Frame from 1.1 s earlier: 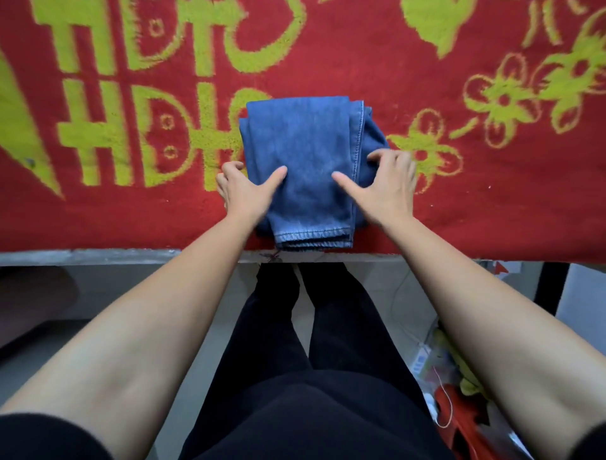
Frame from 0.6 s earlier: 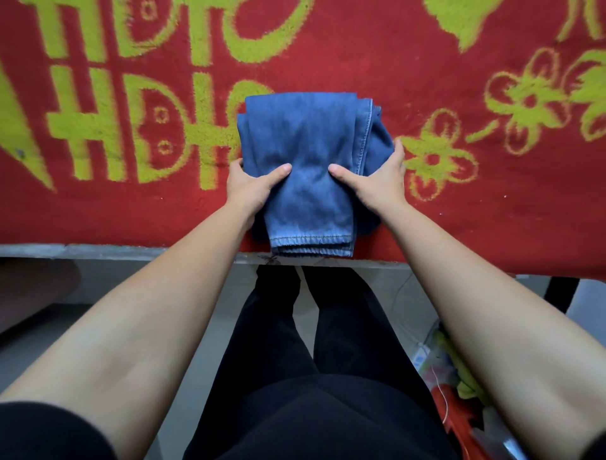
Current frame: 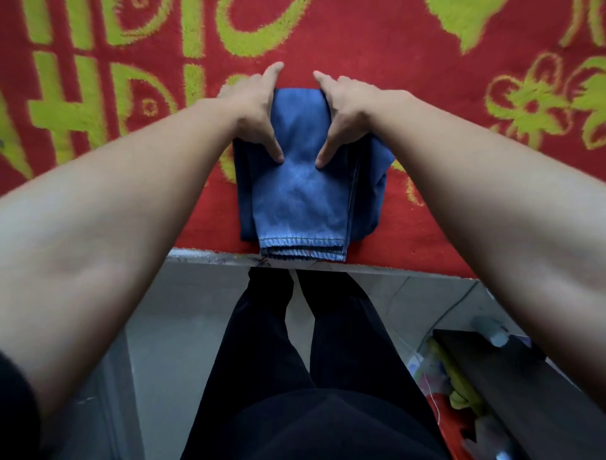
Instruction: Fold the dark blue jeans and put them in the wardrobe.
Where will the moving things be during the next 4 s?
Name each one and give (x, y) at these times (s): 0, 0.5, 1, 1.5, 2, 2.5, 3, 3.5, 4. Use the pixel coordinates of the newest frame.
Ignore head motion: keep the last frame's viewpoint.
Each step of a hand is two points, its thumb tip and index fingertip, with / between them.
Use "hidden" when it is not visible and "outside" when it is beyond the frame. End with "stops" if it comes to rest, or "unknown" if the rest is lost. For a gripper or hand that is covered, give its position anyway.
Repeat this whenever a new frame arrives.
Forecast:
dark blue jeans: (309, 173) (245, 162) hidden hidden hidden hidden hidden hidden hidden
left hand: (286, 163)/(279, 63) (191, 166)/(174, 129) unknown
right hand: (314, 170)/(318, 69) (287, 147)/(257, 73) unknown

